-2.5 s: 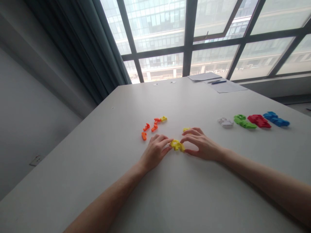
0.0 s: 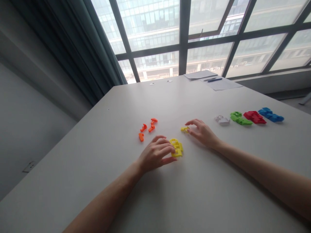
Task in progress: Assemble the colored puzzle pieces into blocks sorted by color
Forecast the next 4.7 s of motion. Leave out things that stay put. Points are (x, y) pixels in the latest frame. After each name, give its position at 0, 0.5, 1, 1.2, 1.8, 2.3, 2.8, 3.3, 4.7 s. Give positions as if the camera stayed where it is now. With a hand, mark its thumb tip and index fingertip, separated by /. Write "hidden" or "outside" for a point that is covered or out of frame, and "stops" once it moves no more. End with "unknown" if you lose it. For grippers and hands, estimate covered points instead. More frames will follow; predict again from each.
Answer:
yellow puzzle piece: (176, 153) (175, 153) (176, 150) (174, 147) (173, 146) (172, 146) (174, 148) stops
yellow puzzle piece: (185, 129) (185, 129) (185, 129) (184, 131) (185, 135) (182, 149) (181, 149) (182, 149) (190, 143)
left hand: (177, 159)/(174, 155) (175, 157)/(176, 140) (176, 153)/(178, 139) (175, 150)/(176, 137) (172, 150)/(171, 134) (170, 150)/(173, 134) (172, 153)/(173, 134) (172, 153)/(173, 134) (173, 151)/(177, 137)
right hand: (188, 130)/(186, 126) (188, 131)/(185, 127) (187, 132)/(185, 129) (187, 132)/(184, 129) (189, 139)/(186, 133) (186, 153)/(183, 148) (184, 154)/(181, 146) (184, 155)/(182, 147) (190, 140)/(188, 141)

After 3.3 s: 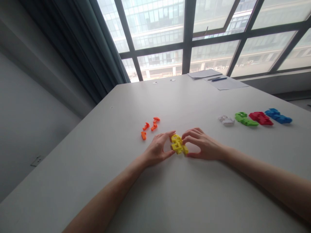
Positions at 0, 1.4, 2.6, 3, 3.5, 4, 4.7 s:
yellow puzzle block: (178, 144) (179, 143) (184, 146) (183, 148) (182, 147) (181, 147) (183, 148)
yellow puzzle piece: (176, 148) (178, 148) (178, 151) (180, 156) (182, 153) (182, 152) hidden
yellow puzzle piece: (184, 149) (192, 143) (191, 134) (191, 134) (191, 134) (190, 134) (188, 135)
left hand: (174, 152)/(176, 133) (175, 150)/(179, 136) (177, 155)/(177, 148) (183, 162)/(178, 156) (183, 159)/(179, 151) (182, 159)/(179, 136) (183, 157)/(183, 138)
right hand: (187, 154)/(184, 147) (193, 140)/(190, 140) (195, 131)/(186, 130) (193, 146)/(184, 142) (188, 149)/(183, 144) (193, 132)/(188, 127) (191, 131)/(188, 132)

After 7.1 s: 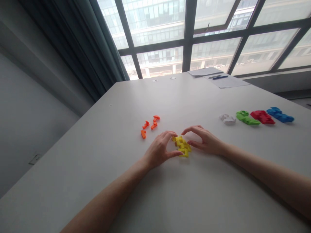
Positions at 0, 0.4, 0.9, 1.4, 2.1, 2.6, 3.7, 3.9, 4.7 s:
yellow puzzle block: (183, 146) (182, 147) (182, 145) (181, 144) (183, 143) (184, 142) (184, 142) (185, 143) (220, 141)
left hand: (182, 154)/(179, 138) (182, 159)/(180, 139) (182, 155)/(180, 138) (169, 136)/(169, 130) (163, 129)/(165, 128) (165, 137)/(168, 131) stops
right hand: (188, 142)/(184, 136) (190, 148)/(186, 141) (189, 145)/(185, 137) (185, 149)/(181, 132) (185, 153)/(176, 132) (191, 132)/(187, 126) (188, 146)/(181, 130) (186, 154)/(175, 133) (223, 150)/(209, 126)

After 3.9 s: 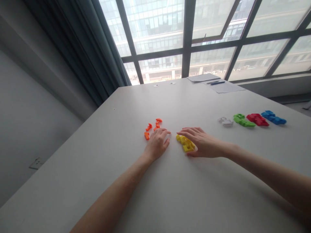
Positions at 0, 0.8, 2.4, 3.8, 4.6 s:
yellow puzzle block: (186, 144) (219, 142) (289, 132) stops
orange puzzle piece: (156, 127) (156, 127) (156, 127) (177, 139) (182, 139)
left hand: (168, 139)/(171, 134) (167, 139)/(171, 135) (167, 139)/(171, 134) (176, 140)/(175, 139) (177, 142)/(176, 135)
right hand: (187, 154)/(177, 135) (222, 151)/(208, 128) (269, 127)/(262, 117) (185, 142)/(181, 137) (186, 140)/(184, 138)

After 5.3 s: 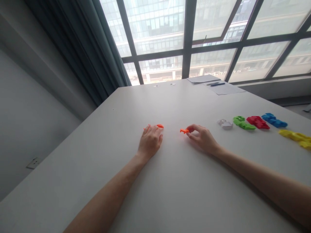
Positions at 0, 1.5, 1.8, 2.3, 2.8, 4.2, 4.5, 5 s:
orange puzzle piece: (160, 127) (175, 139) (179, 144) (181, 137) (180, 140) stops
orange puzzle piece: (147, 128) (147, 128) (147, 128) (147, 128) (147, 128) (177, 141) stops
left hand: (160, 135)/(164, 130) (172, 142)/(171, 143) (175, 147)/(175, 147) (153, 130)/(151, 123) (148, 131)/(147, 126) (178, 147)/(177, 138) (176, 145)/(177, 139) (175, 143)/(175, 141)
right hand: (188, 133)/(187, 132) (183, 142)/(182, 134) (181, 148)/(178, 140) (183, 140)/(182, 134) (182, 143)/(181, 136) (183, 143)/(180, 140) (184, 142)/(179, 138) (184, 142)/(179, 137)

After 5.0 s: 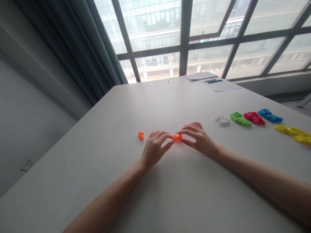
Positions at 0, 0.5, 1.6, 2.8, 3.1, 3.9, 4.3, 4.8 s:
orange puzzle piece: (175, 138) (163, 134) stops
orange puzzle piece: (141, 136) (141, 136) (151, 132) (167, 145) (174, 144) (189, 120) (192, 122) (189, 123)
left hand: (173, 141)/(173, 139) (163, 137)/(161, 137) (153, 132)/(155, 122) (170, 147)/(165, 145) (174, 145)/(170, 145) (175, 149)/(181, 139) (175, 149)/(181, 139) (173, 147)/(177, 134)
right hand: (182, 139)/(177, 135) (185, 131)/(181, 128) (192, 127)/(189, 122) (188, 129)/(185, 128) (183, 140)/(180, 137) (193, 121)/(193, 122) (196, 121)/(196, 120) (189, 129)/(188, 130)

